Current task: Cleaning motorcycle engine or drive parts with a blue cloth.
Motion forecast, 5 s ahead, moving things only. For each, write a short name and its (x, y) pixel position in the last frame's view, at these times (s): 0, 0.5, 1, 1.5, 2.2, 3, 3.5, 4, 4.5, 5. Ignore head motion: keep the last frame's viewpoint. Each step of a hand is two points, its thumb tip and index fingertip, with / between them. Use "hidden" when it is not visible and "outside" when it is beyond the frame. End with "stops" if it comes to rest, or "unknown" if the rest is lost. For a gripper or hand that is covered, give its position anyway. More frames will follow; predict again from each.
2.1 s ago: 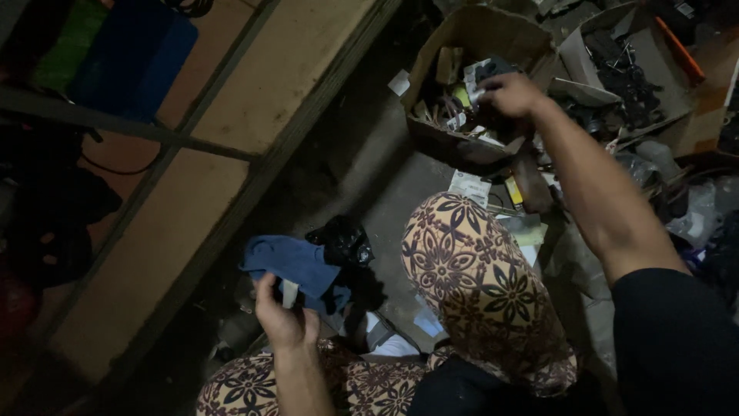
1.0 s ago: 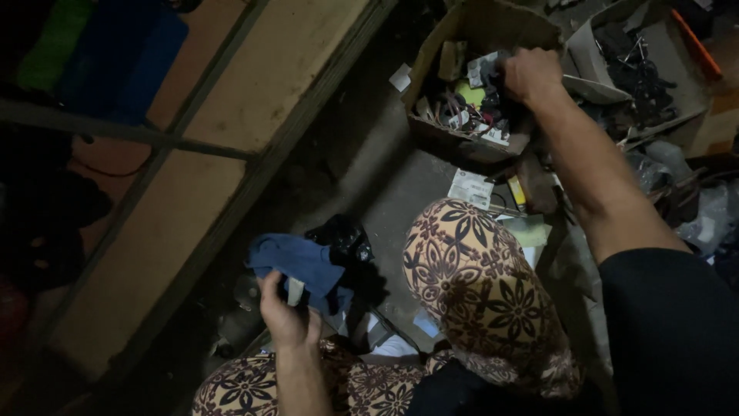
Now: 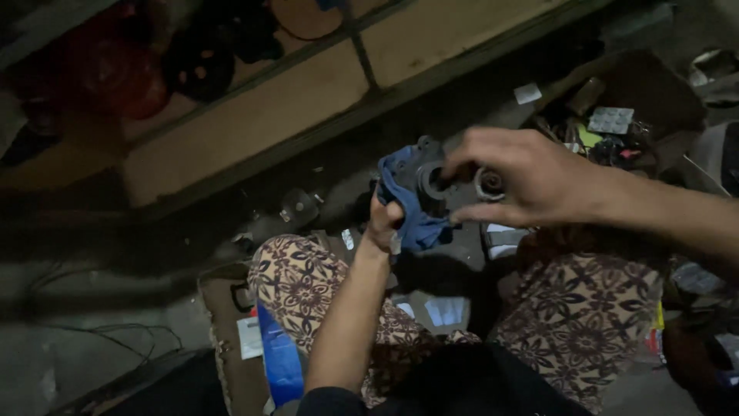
blue cloth: (411, 214) (400, 210) (407, 212) (419, 209) (422, 200) (416, 206) (425, 188) (439, 181) (438, 181) (460, 177)
dark intake manifold with square flange: (427, 177) (408, 183) (407, 178) (430, 168) (429, 153) (418, 158) (396, 135) (407, 146) (410, 150) (384, 149)
silver flanged metal sleeve: (490, 183) (444, 187) (446, 164) (446, 157) (441, 154) (425, 174) (393, 158) (396, 169) (399, 167) (356, 163)
left hand: (400, 208)/(421, 155) (390, 218)/(420, 150) (389, 201)/(413, 148) (392, 183)/(421, 145) (417, 171)/(425, 145) (404, 202)/(415, 144) (387, 191)/(386, 140) (397, 198)/(379, 116) (384, 172)/(389, 127) (328, 160)/(359, 126)
right hand: (464, 216)/(451, 178) (439, 213)/(424, 163) (430, 195)/(413, 144) (432, 206)/(414, 113) (449, 181)/(426, 122) (447, 191)/(422, 112) (412, 214)/(411, 151) (440, 202)/(434, 146) (443, 199)/(440, 152) (473, 191)/(468, 159)

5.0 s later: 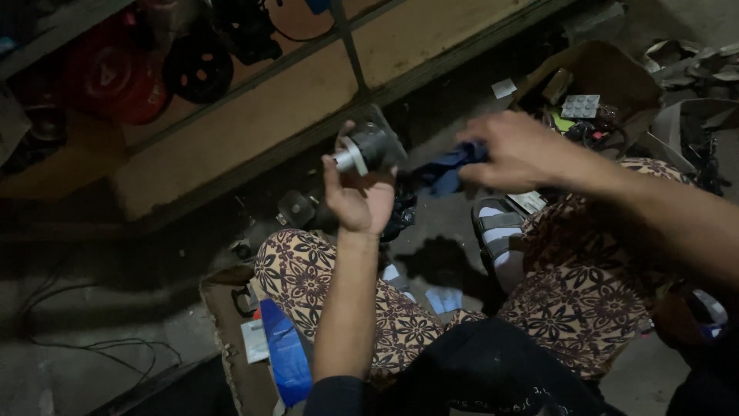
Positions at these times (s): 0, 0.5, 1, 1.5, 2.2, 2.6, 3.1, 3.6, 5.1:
blue cloth: (450, 165) (421, 137) (485, 82) (445, 140) (407, 154) (413, 140) (429, 136) (457, 133) (421, 153)
dark intake manifold with square flange: (376, 141) (385, 149) (381, 136) (389, 135) (366, 134) (367, 130) (392, 149) (370, 152) (384, 176)
silver flanged metal sleeve: (349, 158) (384, 171) (367, 167) (387, 166) (367, 157) (373, 156) (397, 177) (385, 178) (403, 195)
left hand: (321, 157)/(348, 122) (370, 181)/(374, 134) (347, 179)/(350, 135) (375, 179)/(362, 145) (362, 166)/(351, 152) (359, 169)/(352, 150) (381, 189)/(363, 144) (391, 192)/(339, 158) (414, 209)/(361, 177)
right hand: (464, 177)/(455, 147) (427, 166)/(422, 110) (472, 94)/(476, 49) (434, 129)/(428, 107) (411, 176)/(397, 137) (419, 160)/(409, 117) (443, 152)/(425, 113) (454, 150)/(439, 116) (419, 171)/(418, 146)

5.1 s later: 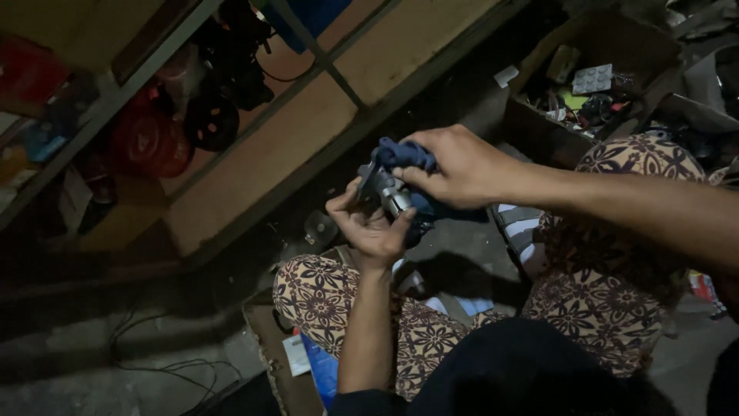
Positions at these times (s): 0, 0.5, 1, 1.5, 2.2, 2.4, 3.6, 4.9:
blue cloth: (406, 159) (457, 177) (419, 185) (401, 156) (400, 163) (412, 127) (414, 158) (400, 157)
dark intake manifold with square flange: (376, 185) (370, 178) (402, 205) (387, 174) (387, 178) (384, 168) (369, 149) (362, 164)
silver flanged metal sleeve: (397, 201) (385, 200) (411, 215) (384, 188) (380, 186) (380, 182) hidden hidden
left hand: (409, 214)/(355, 189) (393, 212)/(346, 180) (421, 223)/(368, 158) (386, 200)/(369, 165) (392, 189)/(375, 159) (388, 187)/(367, 150) (378, 168)/(346, 150) (371, 174)/(333, 150)
right hand: (407, 177)/(404, 152) (414, 141)/(419, 158) (434, 195)/(408, 183) (417, 174)/(394, 152) (417, 175)/(381, 158) (426, 137)/(398, 112) (407, 150)/(405, 124) (401, 156)/(378, 136)

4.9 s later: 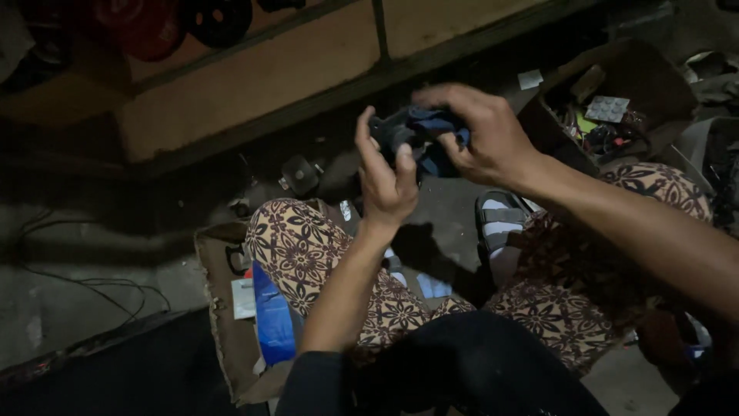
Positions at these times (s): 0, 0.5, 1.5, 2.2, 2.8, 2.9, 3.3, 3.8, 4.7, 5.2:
blue cloth: (439, 136) (482, 96) (432, 145) (451, 149) (450, 161) (443, 155) (450, 151) (451, 156) (505, 106) (461, 165)
dark intake manifold with square flange: (396, 133) (413, 146) (397, 152) (409, 149) (411, 148) (409, 145) (416, 143) (411, 150) (395, 150) (408, 152)
left hand: (403, 145)/(369, 108) (419, 160)/(391, 110) (409, 170)/(379, 120) (417, 178)/(393, 128) (422, 172)/(406, 129) (421, 171)/(405, 127) (430, 169)/(407, 126) (440, 177)/(414, 137) (386, 179)/(377, 129) (408, 178)/(393, 131)
right hand: (439, 136)/(425, 107) (481, 104)/(472, 81) (446, 159)/(420, 128) (444, 126)/(438, 106) (448, 152)/(434, 139) (448, 152)/(434, 142) (440, 137)/(449, 126) (432, 142)/(441, 118) (514, 79)/(510, 64) (455, 191)/(428, 149)

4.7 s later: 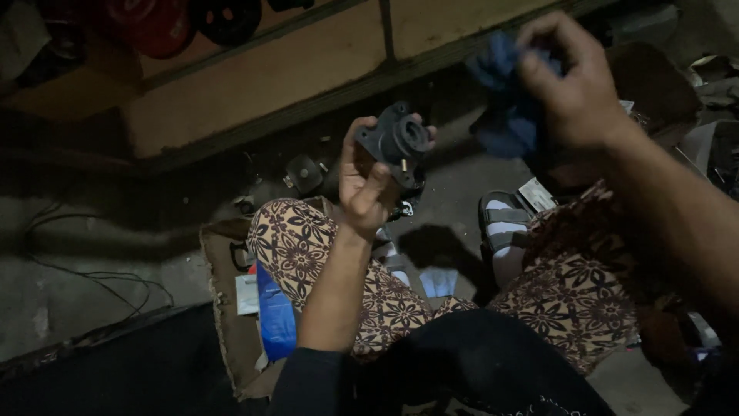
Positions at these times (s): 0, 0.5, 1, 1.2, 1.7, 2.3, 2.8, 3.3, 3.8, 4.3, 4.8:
blue cloth: (508, 98) (462, 157) (475, 173) (482, 191) (478, 162) (455, 150) (472, 213) (441, 204) (443, 176) (442, 131) (439, 132)
dark intake manifold with square flange: (396, 141) (409, 144) (427, 153) (448, 135) (421, 148) (418, 154) (425, 176) (410, 196) (411, 166) (419, 162) (414, 155)
left hand: (387, 171)/(379, 120) (410, 170)/(395, 123) (442, 191)/(414, 124) (460, 215)/(410, 113) (438, 179)/(396, 128) (428, 184)/(407, 134) (428, 200)/(419, 151) (416, 222)/(420, 174) (432, 201)/(423, 134) (445, 178)/(415, 135) (424, 170)/(408, 127)
right hand: (517, 70)/(513, 55) (457, 184)/(429, 141) (463, 165)/(442, 149) (476, 131)/(447, 130) (464, 130)/(455, 136) (465, 173)/(449, 144) (470, 207)/(440, 173) (475, 214)/(429, 200) (446, 190)/(433, 172) (436, 154)/(434, 127) (424, 144)/(443, 135)

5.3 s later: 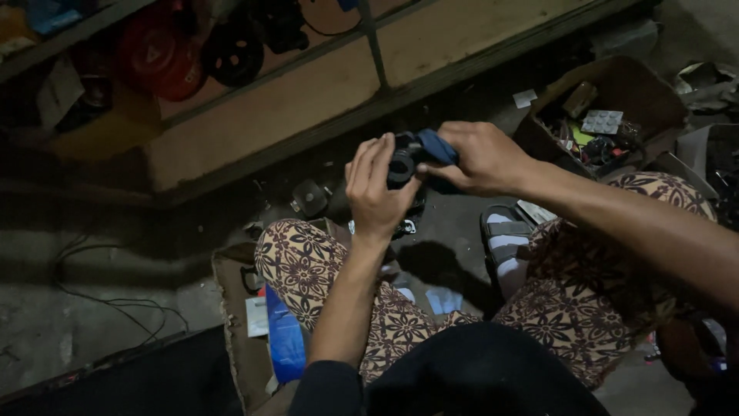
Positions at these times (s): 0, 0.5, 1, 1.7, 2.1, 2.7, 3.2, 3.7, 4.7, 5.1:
blue cloth: (438, 147) (477, 114) (429, 150) (445, 161) (424, 169) (418, 181) (455, 129) (426, 163) (448, 145) (433, 151)
dark intake manifold with square flange: (402, 162) (385, 167) (392, 173) (385, 172) (380, 156) (383, 160) (386, 166) (396, 163) (405, 184) (401, 183)
left hand: (415, 173)/(390, 135) (356, 185)/(392, 133) (366, 177)/(407, 146) (358, 193)/(390, 144) (380, 182)/(367, 130) (393, 174)/(365, 141) (367, 191)/(365, 133) (403, 175)/(398, 150) (425, 197)/(399, 161) (428, 202)/(400, 158)
right hand: (425, 173)/(440, 155) (467, 112)/(463, 104) (436, 192)/(411, 150) (442, 178)/(440, 155) (445, 191)/(414, 165) (440, 203)/(407, 174) (441, 141)/(447, 129) (436, 181)/(411, 158) (468, 160)/(433, 141) (460, 162)/(421, 144)

